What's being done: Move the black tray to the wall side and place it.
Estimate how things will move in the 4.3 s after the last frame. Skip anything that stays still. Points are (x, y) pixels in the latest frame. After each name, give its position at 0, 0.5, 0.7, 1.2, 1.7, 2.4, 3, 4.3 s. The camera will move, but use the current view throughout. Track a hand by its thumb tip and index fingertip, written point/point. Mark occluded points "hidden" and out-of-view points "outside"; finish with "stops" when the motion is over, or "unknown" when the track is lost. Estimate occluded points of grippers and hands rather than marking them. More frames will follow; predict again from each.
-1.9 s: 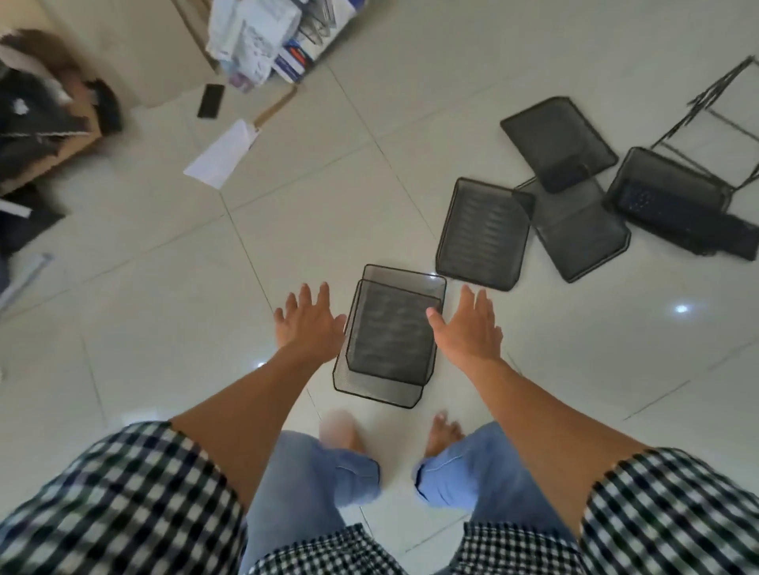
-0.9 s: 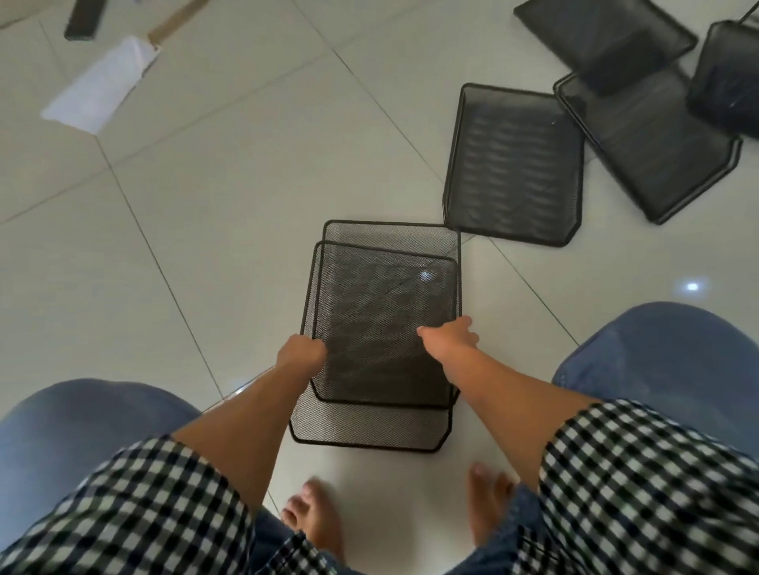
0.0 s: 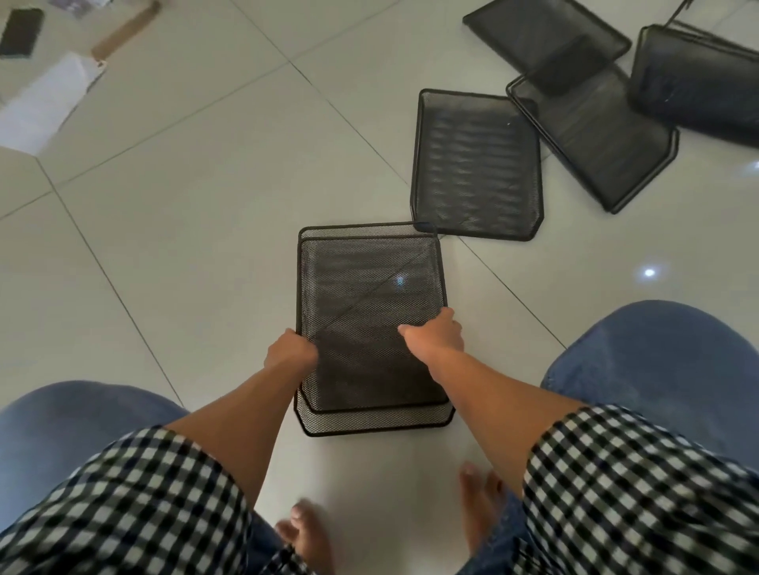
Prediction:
stacked black mesh trays: (371, 327) (370, 326) (368, 322) (365, 317) (362, 310) (355, 308) (362, 264) hidden
left hand: (300, 349)/(294, 342) (306, 349)/(302, 356) (305, 353)/(303, 353) (303, 335)/(278, 317) (302, 322)/(284, 306) (279, 326)/(269, 317) (269, 265)/(265, 268) unknown
right hand: (400, 325)/(444, 310) (402, 315)/(450, 300) (405, 312)/(451, 294) (397, 315)/(442, 294) (393, 315)/(437, 292) (432, 315)/(437, 314) (454, 257)/(456, 271) unknown

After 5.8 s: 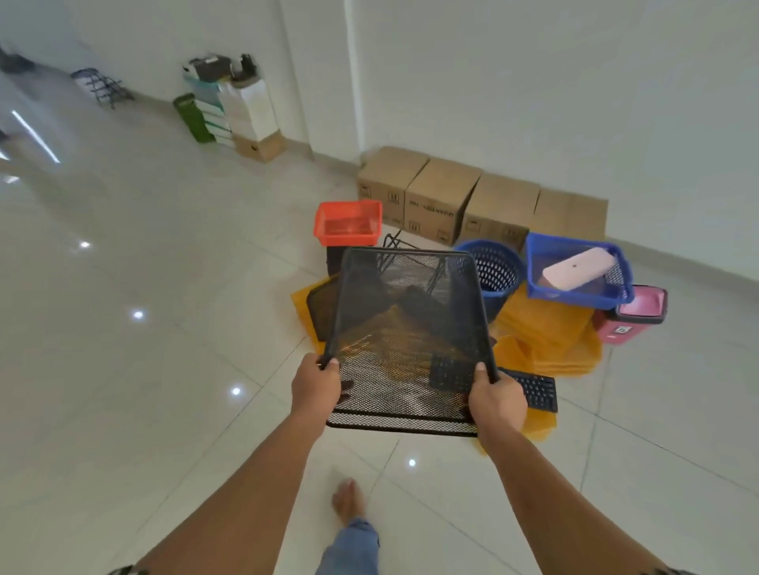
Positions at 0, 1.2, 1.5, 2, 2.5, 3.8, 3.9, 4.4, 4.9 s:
stacked black mesh trays: (409, 338) (420, 275) (423, 299) (438, 324) (442, 333) stops
left hand: (330, 357)/(332, 361) (371, 263)/(370, 270) (382, 293)/(380, 300) (402, 329)/(400, 329) (422, 342)/(414, 344) (473, 199)/(471, 186) (482, 190)/(482, 176) (476, 204)/(488, 189) (486, 323)/(521, 311)
right hand: (485, 364)/(481, 375) (460, 302)/(464, 305) (462, 318)/(466, 322) (473, 340)/(482, 342) (479, 357)/(486, 359) (507, 224)/(543, 229) (511, 215)/(549, 223) (497, 232)/(535, 252) (478, 381)/(505, 439)

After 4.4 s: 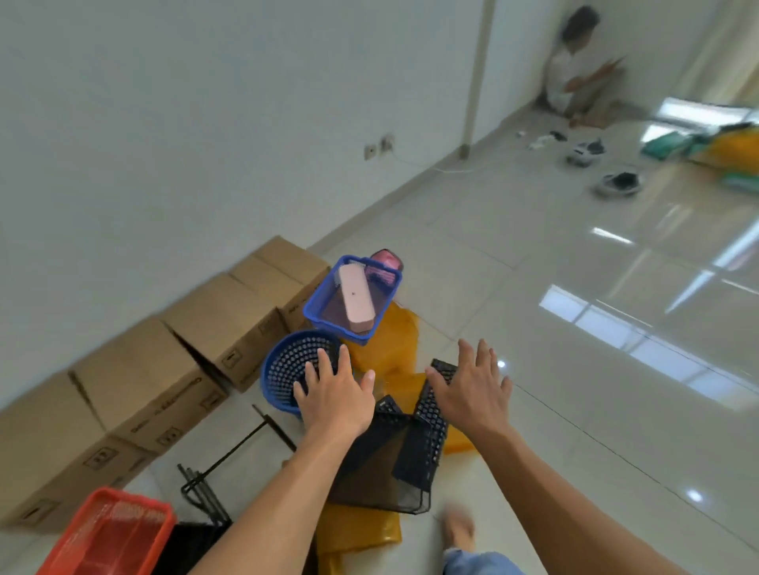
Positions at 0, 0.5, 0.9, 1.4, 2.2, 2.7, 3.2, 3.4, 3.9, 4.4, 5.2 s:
left hand: (368, 367)/(338, 342) (580, 430)/(551, 383) outside outside unknown
right hand: (430, 363)/(465, 336) (664, 469)/(719, 463) outside outside unknown

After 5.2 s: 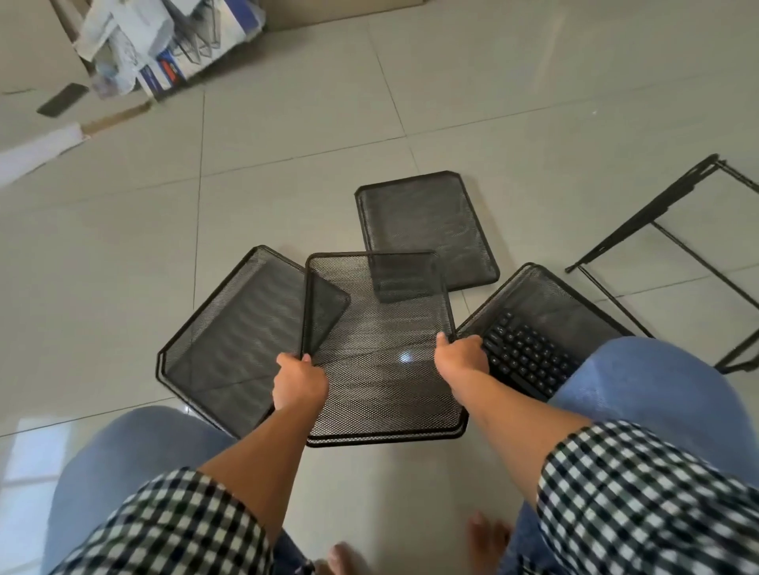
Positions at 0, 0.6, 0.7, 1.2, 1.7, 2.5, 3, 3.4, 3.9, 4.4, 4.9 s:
black mesh tray: (382, 345) (393, 330) (393, 315) (422, 87) hidden hidden hidden hidden hidden hidden hidden
left hand: (303, 359)/(295, 365) (310, 334)/(309, 344) (306, 319)/(307, 332) (128, 19)/(144, 72) unknown
right hand: (440, 335)/(465, 347) (472, 311)/(465, 349) (475, 299)/(468, 335) outside/(720, 187) unknown

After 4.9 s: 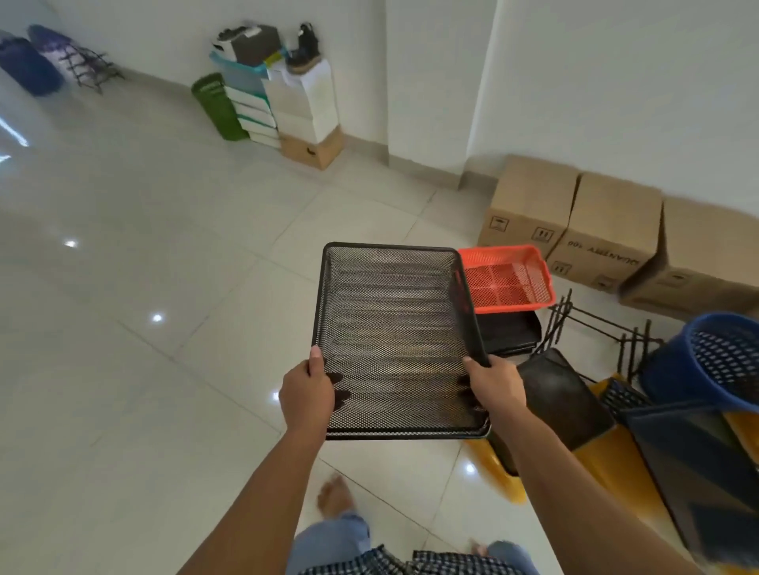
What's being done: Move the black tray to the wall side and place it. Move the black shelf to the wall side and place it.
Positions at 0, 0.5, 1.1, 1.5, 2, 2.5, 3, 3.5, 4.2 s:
black mesh tray: (397, 339) (401, 329) (394, 356) (405, 356) (416, 367) stops
left hand: (311, 346)/(330, 373) (334, 287)/(335, 314) (348, 313)/(345, 322) (370, 321)/(370, 326) (381, 349)/(380, 348) (387, 344)/(389, 335) (427, 290)/(432, 271) (523, 277)/(544, 247) outside
right hand: (468, 355)/(465, 365) (449, 364)/(445, 367) (433, 361)/(434, 371) (428, 379)/(427, 383) (425, 387)/(433, 395) (423, 371)/(440, 381) (468, 332)/(508, 340) (544, 312)/(602, 347) outside

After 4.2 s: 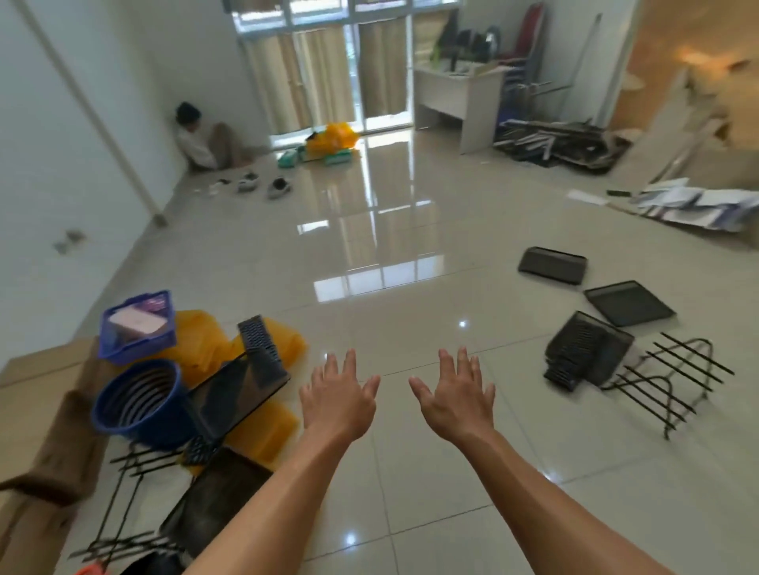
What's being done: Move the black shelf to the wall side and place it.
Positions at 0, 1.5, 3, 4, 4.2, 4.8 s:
black wire shelf frame: (668, 382) (668, 382) (668, 382) (671, 377) (682, 364) (688, 302)
left hand: (375, 371)/(347, 344) (703, 275)/(688, 257) (703, 280)/(672, 281) (668, 381)/(667, 390) (677, 367)/(686, 373) (681, 299)/(697, 303)
right hand: (414, 373)/(445, 346) (742, 285)/outside (733, 267)/(739, 268) (689, 344)/(701, 352) (702, 328)/(712, 337) (711, 254)/(720, 269)

